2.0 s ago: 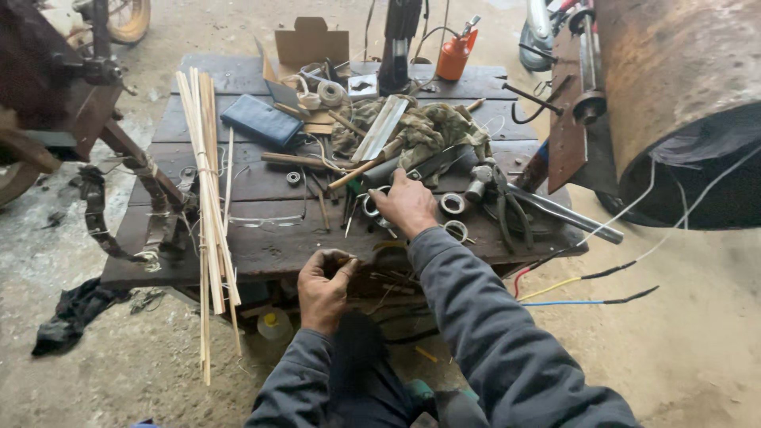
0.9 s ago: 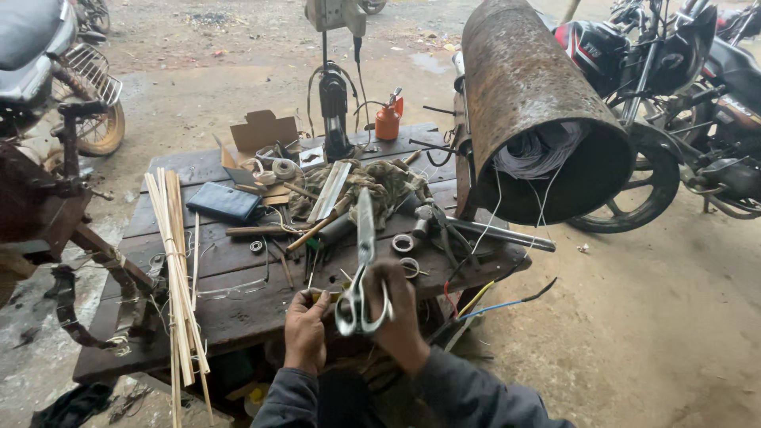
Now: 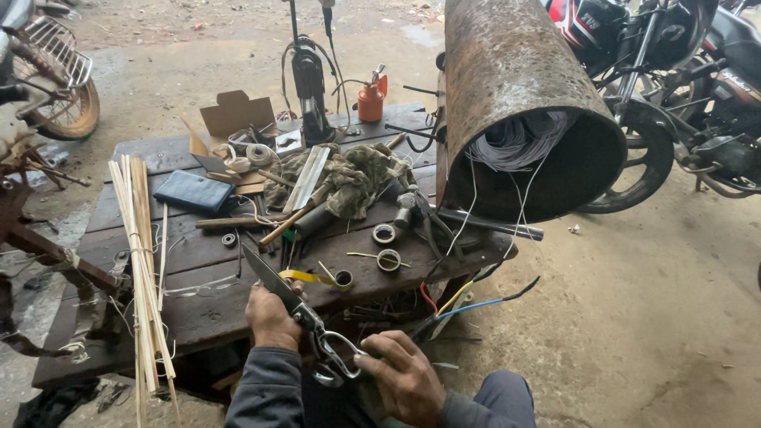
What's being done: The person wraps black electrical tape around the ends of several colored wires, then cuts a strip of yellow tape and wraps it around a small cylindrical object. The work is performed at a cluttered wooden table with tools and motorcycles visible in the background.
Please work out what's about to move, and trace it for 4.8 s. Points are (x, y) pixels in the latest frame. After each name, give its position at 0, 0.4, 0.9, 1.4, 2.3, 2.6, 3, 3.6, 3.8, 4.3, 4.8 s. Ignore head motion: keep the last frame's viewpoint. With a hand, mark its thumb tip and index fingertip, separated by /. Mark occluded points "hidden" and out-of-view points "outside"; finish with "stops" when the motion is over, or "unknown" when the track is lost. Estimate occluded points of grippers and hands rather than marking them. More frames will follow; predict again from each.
large metal scissors: (307, 317) (314, 307) (355, 369) (323, 354) (323, 359) (349, 371) (344, 276) (318, 235) (323, 224) (330, 219) (331, 216)
flat yellow tape strip: (297, 276) (298, 274) (291, 279) (277, 291) (257, 294) (257, 299) stops
curled black tape with yellow backing: (342, 279) (342, 279) (341, 279) (335, 279) (333, 280) (333, 280) (332, 280) (325, 284) (331, 296) (325, 314) (331, 320)
left hand: (269, 276)/(277, 273) (272, 281)/(273, 270) (269, 270)/(269, 274) (260, 291)/(256, 295) (250, 296)/(234, 294) (252, 300)/(221, 283) (308, 293)/(321, 262) (315, 295)/(320, 285) (321, 309)/(324, 296) (322, 318)/(315, 314) (324, 336)/(321, 330)
right hand: (373, 376)/(357, 357) (349, 367)/(345, 335) (381, 392)/(364, 419) (340, 370)/(326, 403) (337, 381)/(329, 409) (369, 400)/outside (353, 325)/(369, 312) (339, 261)/(342, 249) (340, 258)/(349, 248) (342, 249)/(355, 239) (340, 245)/(356, 233)

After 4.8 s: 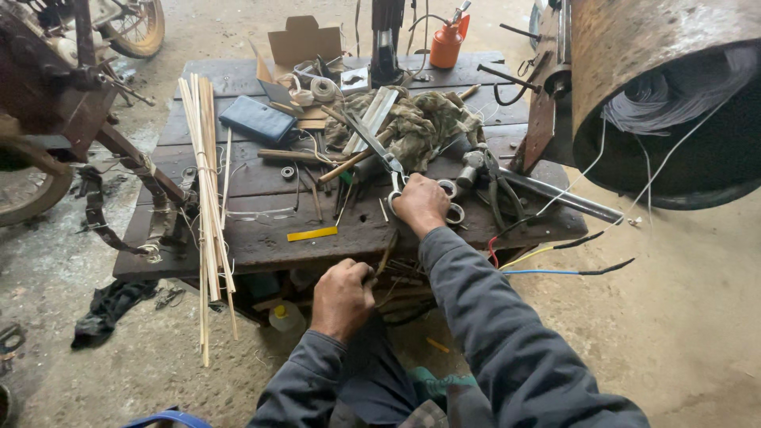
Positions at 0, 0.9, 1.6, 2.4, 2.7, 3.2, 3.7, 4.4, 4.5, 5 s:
large metal scissors: (391, 163) (421, 233) (403, 303) (408, 304) (402, 290) (399, 284) (402, 290) (440, 168) (441, 168) (445, 176)
curled black tape with yellow backing: (379, 267) (366, 202) (356, 225) (386, 211) (367, 226) (360, 231) (347, 224) (356, 260) (362, 269) (420, 316)
short curved yellow tape piece: hidden hidden (374, 217) (411, 200) (397, 215) (391, 220) stops
left hand: (373, 281)/(370, 274) (368, 202)/(369, 208) (352, 232)/(353, 227) (381, 212)/(381, 213) (362, 226)/(364, 227) (355, 232)/(358, 233) (341, 227)/(345, 225) (351, 280)/(353, 261) (359, 288)/(360, 269) (415, 338)/(416, 327)
right hand: (397, 195)/(414, 185) (402, 278)/(411, 277) (428, 326)/(407, 350) (420, 332)/(406, 348) (412, 315)/(403, 337) (400, 311)/(400, 329) (398, 322)/(402, 334) (441, 191)/(448, 183) (444, 197)/(446, 186) (432, 325)/(423, 312)

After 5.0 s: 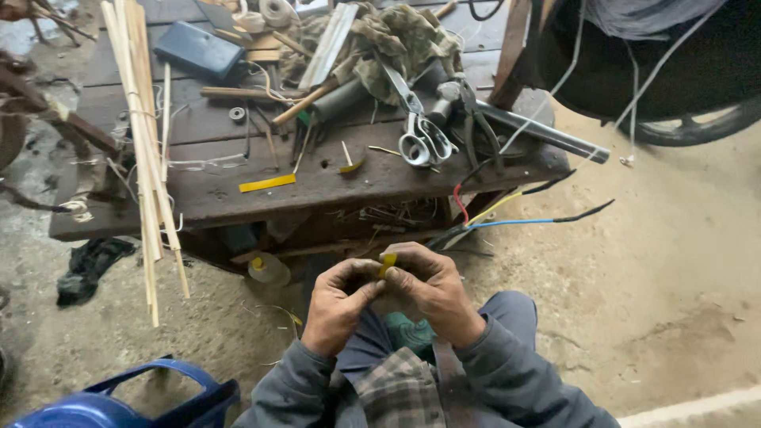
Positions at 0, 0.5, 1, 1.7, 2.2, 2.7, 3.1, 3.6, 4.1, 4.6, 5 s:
curled black tape with yellow backing: (388, 264) (435, 306) (440, 320) (439, 322) (439, 320) (437, 319) (443, 311) (441, 311) (450, 295) (452, 301) (459, 304)
left hand: (381, 287)/(382, 275) (411, 313)/(417, 317) (431, 323)/(435, 328) (435, 324)/(440, 327) (435, 324)/(443, 326) (433, 322)/(439, 323) (438, 317)/(443, 319) (436, 314)/(442, 315) (446, 307)/(449, 308) (447, 310)/(454, 313) (453, 309)/(462, 312)
right hand: (395, 274)/(387, 260) (444, 308)/(431, 299) (450, 319)/(442, 313) (448, 319)/(447, 312) (449, 318)/(447, 313) (445, 319)/(444, 313) (449, 312)/(450, 307) (448, 314)/(452, 306) (462, 299)/(459, 296) (462, 303)/(461, 302) (469, 301)/(469, 301)

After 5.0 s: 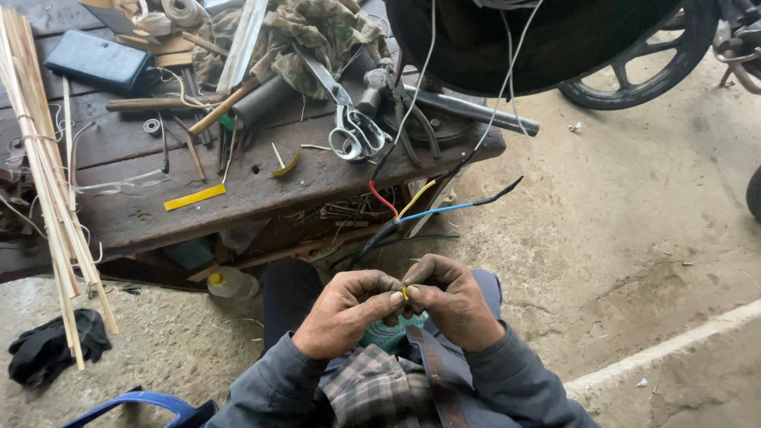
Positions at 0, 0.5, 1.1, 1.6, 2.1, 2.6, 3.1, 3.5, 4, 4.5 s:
curled black tape with yellow backing: (404, 292) (407, 287) (409, 287) (411, 287) (414, 281) (408, 281) (405, 272) (400, 279) (404, 277) (399, 271)
left hand: (398, 298)/(408, 300) (402, 295)/(410, 298) (406, 291)/(414, 292) (406, 293)/(411, 296) (407, 291)/(414, 294) (398, 287)/(406, 289) (399, 282)/(397, 284) (400, 284)/(389, 281) (398, 281)/(398, 280) (392, 279)/(399, 280)
right hand: (413, 289)/(415, 288) (416, 288)/(418, 287) (419, 285)/(420, 281) (419, 287)/(424, 281) (422, 285)/(426, 278) (410, 287)/(417, 278) (412, 285)/(411, 276) (412, 283)/(405, 279) (413, 277)/(407, 277) (409, 283)/(408, 274)

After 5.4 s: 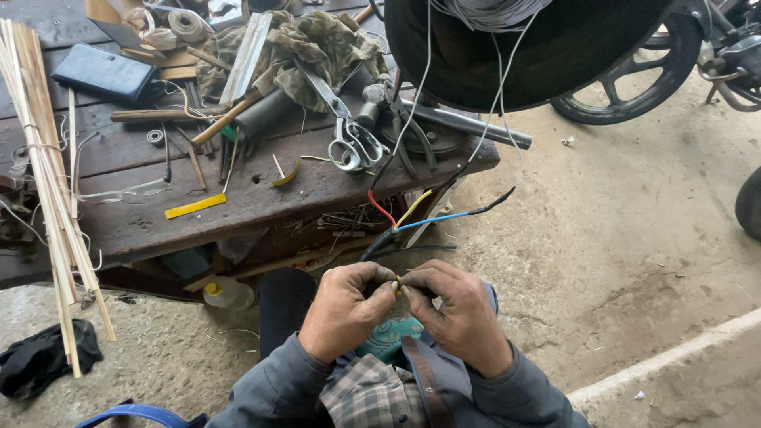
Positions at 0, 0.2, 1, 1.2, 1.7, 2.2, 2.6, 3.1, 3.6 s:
curled black tape with yellow backing: (397, 282) (398, 285) (399, 281) (402, 279) (402, 278) (404, 280) (408, 284) (391, 273) (413, 292)
left hand: (392, 287)/(397, 286) (391, 288)/(396, 286) (394, 285)/(400, 287) (395, 284)/(403, 285) (396, 284)/(403, 286) (403, 284)/(399, 281) (404, 291)/(401, 284) (372, 285)/(380, 279) (395, 299)/(402, 293)
right hand: (406, 293)/(404, 282) (407, 291)/(405, 283) (409, 290)/(406, 281) (412, 288)/(409, 279) (411, 290)/(408, 279) (415, 285)/(408, 284) (418, 283)/(414, 283) (481, 247)/(483, 246) (431, 293)/(407, 259)

